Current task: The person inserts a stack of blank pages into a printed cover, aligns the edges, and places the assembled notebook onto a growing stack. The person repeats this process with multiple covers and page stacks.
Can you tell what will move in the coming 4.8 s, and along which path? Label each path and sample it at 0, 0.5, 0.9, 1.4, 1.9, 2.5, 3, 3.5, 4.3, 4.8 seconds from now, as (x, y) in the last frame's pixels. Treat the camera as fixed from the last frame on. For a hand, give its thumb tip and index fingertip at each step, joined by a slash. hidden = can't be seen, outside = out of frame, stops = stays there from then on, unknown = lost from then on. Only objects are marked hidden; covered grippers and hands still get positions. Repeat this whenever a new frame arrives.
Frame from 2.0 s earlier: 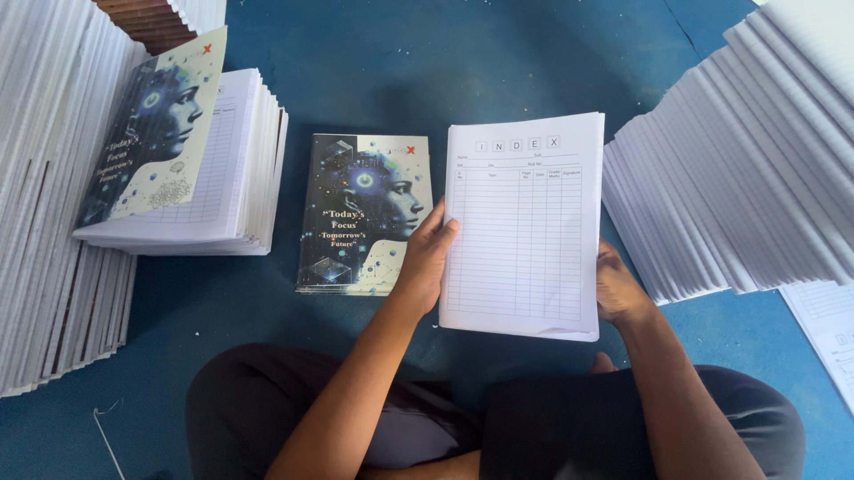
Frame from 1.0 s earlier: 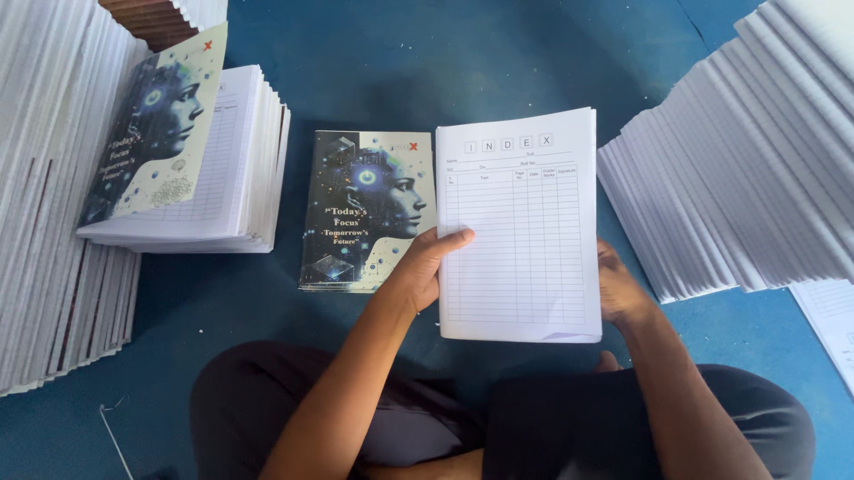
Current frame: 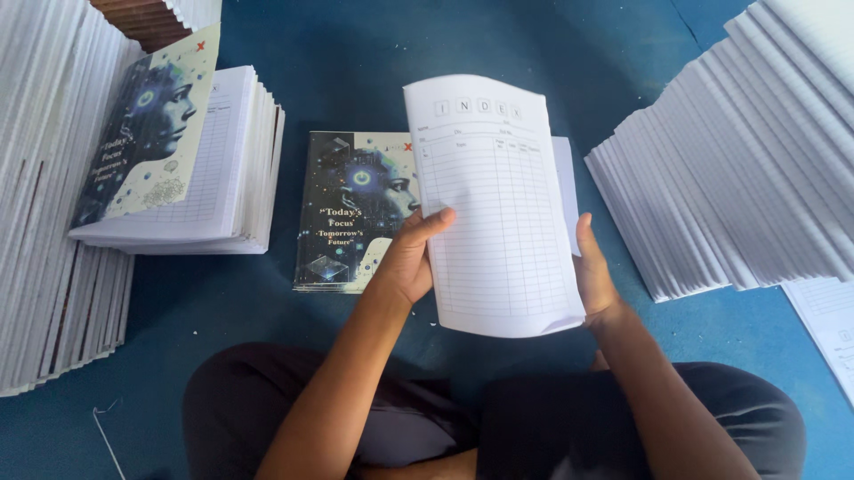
page stack with index sheet: (494, 209) (517, 227) (507, 228) (541, 224) (540, 228) (541, 231) (540, 235) (490, 219) (471, 160) (395, 99)
printed notebook cover with robot face: (359, 211) (359, 211) (359, 211) (359, 211) (362, 220) (363, 217) (363, 221) (354, 212) (377, 221) (401, 220)
left hand: (451, 214)/(467, 202) (467, 225)/(476, 217) (462, 226)/(467, 219) (431, 250)/(419, 224) (391, 293)/(394, 271) (382, 255)/(373, 257) (361, 237)/(354, 259) (354, 225)/(342, 250) (313, 208)/(284, 186) (321, 220)/(309, 185)
right hand: (587, 218)/(539, 229) (575, 233)/(557, 228) (533, 255)/(546, 231) (563, 246)/(563, 217) (560, 247)/(568, 223) (562, 250)/(573, 225) (561, 251)/(573, 224) (506, 238)/(517, 216) (449, 215)/(446, 202) (449, 217)/(445, 203)

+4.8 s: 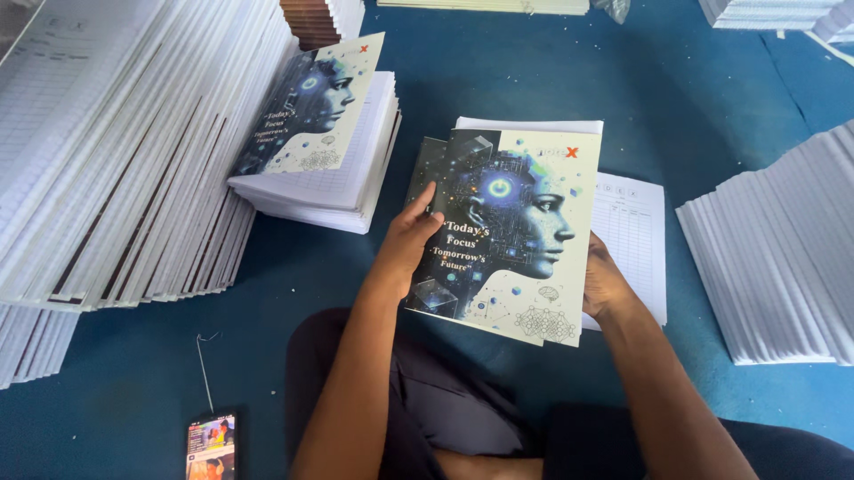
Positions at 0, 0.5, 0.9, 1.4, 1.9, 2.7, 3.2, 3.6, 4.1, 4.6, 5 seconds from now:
printed notebook cover with robot face: (514, 233) (517, 230) (518, 227) (522, 220) (520, 219) (502, 220) (504, 207) (445, 105) (300, 51) (302, 96) (301, 106)
left hand: (443, 217)/(435, 185) (443, 214)/(435, 183) (447, 215)/(439, 184) (460, 221)/(444, 181) (465, 218)/(449, 176) (450, 214)/(432, 173) (417, 181)/(438, 168) (392, 188)/(420, 186) (396, 181)/(421, 181) (410, 186)/(420, 183) (405, 184)/(423, 179)
right hand: (554, 241)/(549, 227) (556, 246)/(553, 229) (556, 248)/(552, 231) (566, 242)/(562, 232) (567, 246)/(564, 216) (536, 259)/(535, 239) (540, 249)/(539, 220) (493, 148)/(492, 129) (346, 66)/(354, 51) (330, 117)/(337, 105) (327, 131)/(335, 121)

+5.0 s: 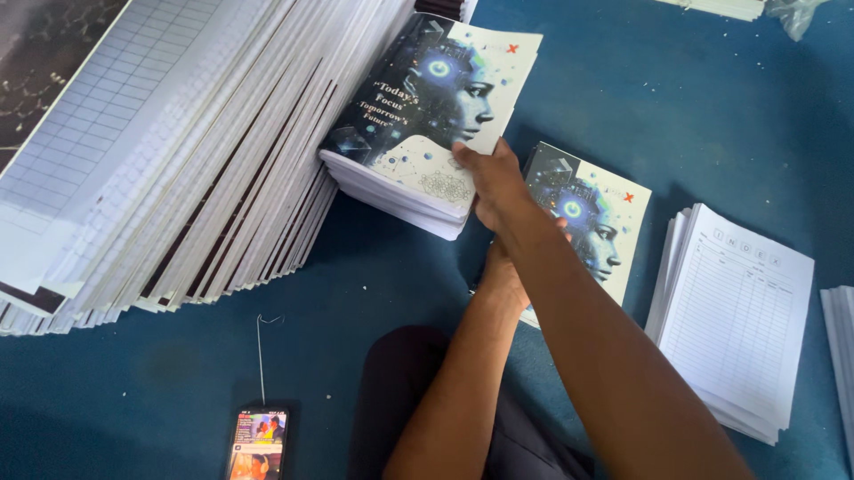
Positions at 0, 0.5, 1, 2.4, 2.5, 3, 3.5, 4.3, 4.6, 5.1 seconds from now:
printed notebook cover with robot face: (432, 109) (433, 115) (437, 109) (463, 132) stops
folded index sheet: (734, 315) (734, 315) (734, 315) (734, 315) (734, 315) (736, 325) (710, 328) (715, 331) (714, 331) (709, 338)
left hand: (519, 216)/(542, 216) (534, 215)/(543, 215) (525, 220)/(542, 221) (642, 424)/(682, 391) (641, 424)/(682, 393) (667, 399)/(682, 365) (639, 326)/(625, 330) (634, 345)/(616, 299) (612, 353)/(605, 309) (574, 342)/(574, 321)
right hand: (454, 144)/(461, 131) (455, 156)/(496, 156) (479, 131)/(478, 165) (705, 408)/(787, 443) (703, 410)/(785, 445) (720, 402)/(746, 384) (717, 415)/(738, 375) (675, 402)/(697, 373) (691, 393)/(715, 383) (710, 401)/(730, 392)

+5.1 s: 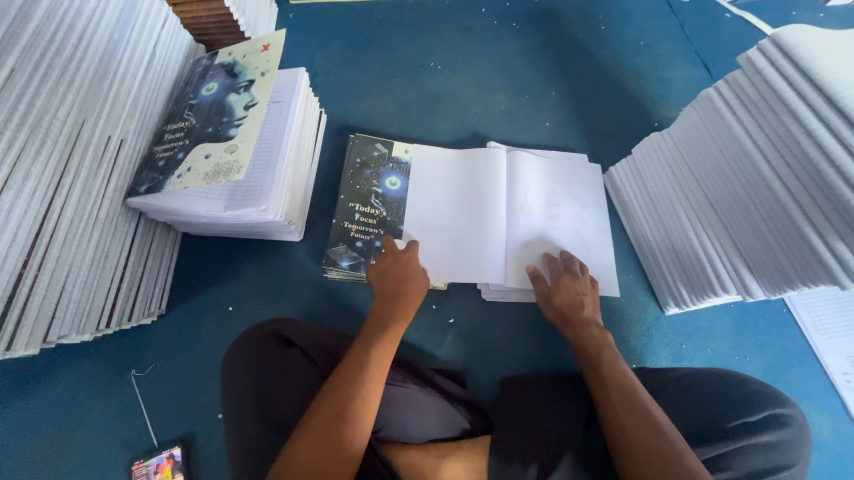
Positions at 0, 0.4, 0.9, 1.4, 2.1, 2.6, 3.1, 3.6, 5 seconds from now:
folded index sheet: (508, 220) (511, 221) (512, 225) (516, 225) (521, 227) (521, 227) (521, 227) (521, 227) (474, 224)
bundle of lined pages: hidden hidden outside outside outside outside (816, 158) (726, 164) (562, 213)
left hand: (418, 269)/(412, 252) (422, 265)/(415, 243) (447, 254)/(448, 233) (455, 255)/(457, 235) (492, 248)/(498, 231) (684, 158)/(714, 171) (748, 225)/(701, 167) (628, 232)/(601, 165) (411, 257)/(390, 229)
right hand: (530, 268)/(548, 256) (553, 262)/(574, 244) (797, 170)/(840, 136) (845, 165)/outside (821, 161)/outside (725, 175)/(765, 158) (805, 204)/(819, 183) (837, 197)/outside (594, 241)/(600, 229)

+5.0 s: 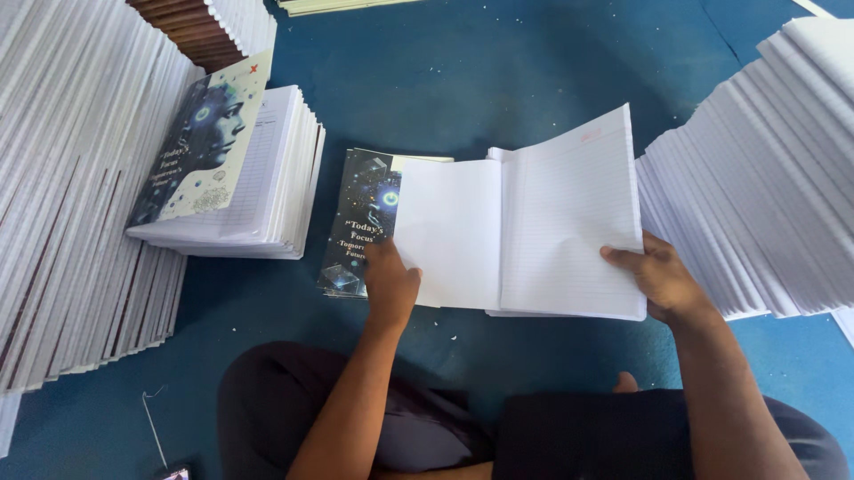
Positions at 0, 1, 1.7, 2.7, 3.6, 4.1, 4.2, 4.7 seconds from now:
folded index sheet: (480, 235) (484, 235) (552, 226) (518, 236) (517, 240) (510, 234) (509, 233) (519, 246)
left hand: (418, 270)/(396, 241) (431, 260)/(426, 246) (480, 255)/(461, 226) (452, 233)/(470, 226) (452, 235)/(471, 235) (461, 231)/(479, 229) (463, 228)/(482, 226) (468, 237)/(487, 237)
right hand: (606, 251)/(615, 237) (610, 253)/(627, 243) (603, 242)/(584, 248) (565, 271)/(558, 260) (564, 275)/(559, 264) (553, 261)/(556, 256) (559, 237)/(526, 247) (605, 232)/(567, 244)

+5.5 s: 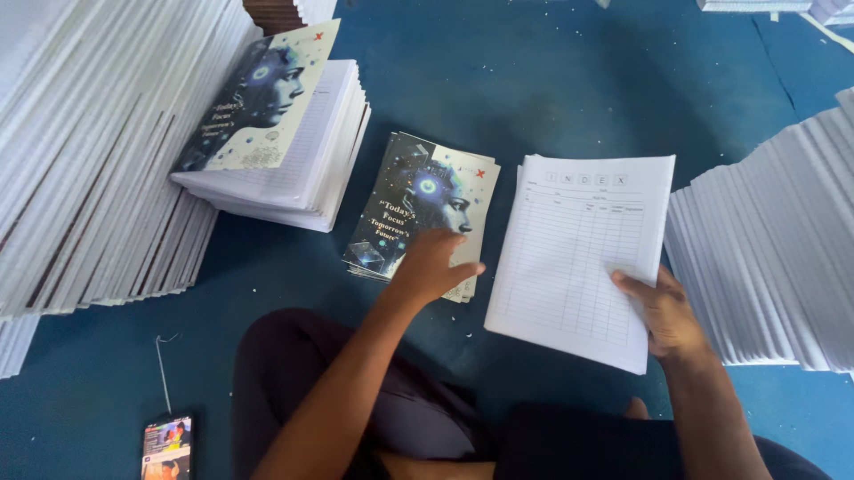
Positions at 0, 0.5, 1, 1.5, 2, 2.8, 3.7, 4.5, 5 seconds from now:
folded index sheet: (583, 260) (581, 270) (587, 271) (588, 273) (545, 250) (556, 166) (542, 330) (478, 322) (481, 318)
printed notebook cover with robot face: (423, 215) (426, 218) (425, 216) (430, 222) (433, 220) (467, 228) (493, 219) (495, 216) (497, 211)
left hand: (483, 269)/(466, 236) (432, 297)/(441, 267) (438, 265)/(431, 265) (439, 244)/(418, 263) (434, 234)/(425, 243) (433, 234)/(412, 218) (404, 218)/(397, 182) (409, 219)/(403, 182) (418, 222)/(410, 182)
right hand: (612, 279)/(619, 258) (613, 285)/(622, 264) (618, 286)/(629, 268) (621, 288)/(632, 270) (567, 266)/(578, 246) (528, 230)/(529, 209) (533, 239)/(534, 216) (541, 246)/(543, 228) (538, 243)/(540, 215)

